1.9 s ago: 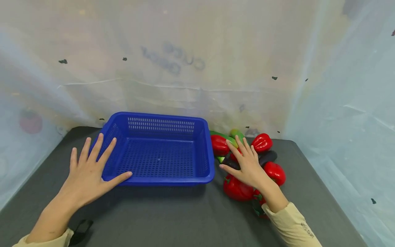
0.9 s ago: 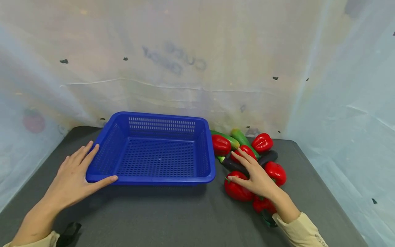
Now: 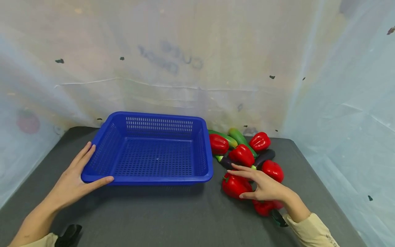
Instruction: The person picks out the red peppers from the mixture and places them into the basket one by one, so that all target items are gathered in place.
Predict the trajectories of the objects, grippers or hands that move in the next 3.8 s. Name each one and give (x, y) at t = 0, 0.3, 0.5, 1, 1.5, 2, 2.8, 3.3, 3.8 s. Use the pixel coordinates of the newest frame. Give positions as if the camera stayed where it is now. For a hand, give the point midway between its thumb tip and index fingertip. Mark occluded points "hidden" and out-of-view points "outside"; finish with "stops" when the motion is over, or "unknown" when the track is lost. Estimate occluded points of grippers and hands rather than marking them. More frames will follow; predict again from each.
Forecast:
red bell pepper: (236, 185) (237, 186) (237, 187) (235, 187) (233, 177) (233, 169) (226, 154) (217, 144) (207, 135)
right hand: (232, 185) (234, 186) (232, 186) (232, 188) (231, 178) (232, 170) (226, 154) (216, 144) (205, 134)

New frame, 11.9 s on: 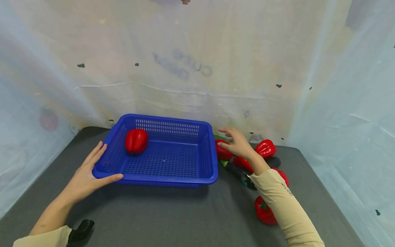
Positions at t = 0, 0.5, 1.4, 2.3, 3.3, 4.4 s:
red bell pepper: (223, 150) (223, 150) (222, 150) (221, 153) (227, 145) (225, 132)
right hand: (216, 137) (218, 141) (218, 150) (216, 154) (224, 147) (223, 133)

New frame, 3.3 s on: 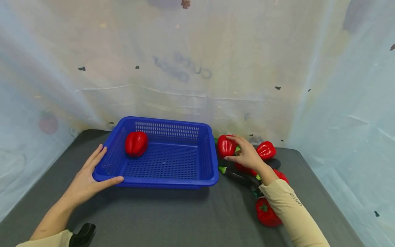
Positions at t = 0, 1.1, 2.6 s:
red bell pepper: (226, 146) (225, 133) (188, 124)
right hand: (224, 148) (222, 134) (184, 125)

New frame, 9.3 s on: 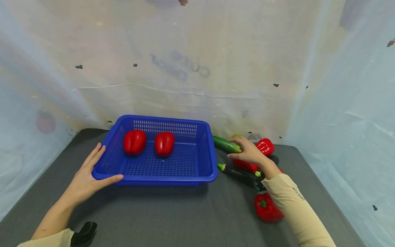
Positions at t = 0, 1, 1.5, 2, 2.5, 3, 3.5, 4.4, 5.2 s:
red bell pepper: (246, 163) (246, 163) (247, 161) (245, 160) (244, 159) (244, 160) (242, 156) (239, 142) (225, 135)
right hand: (226, 149) (238, 158) (243, 160) (244, 160) (243, 159) (243, 160) (241, 156) (238, 142) (223, 135)

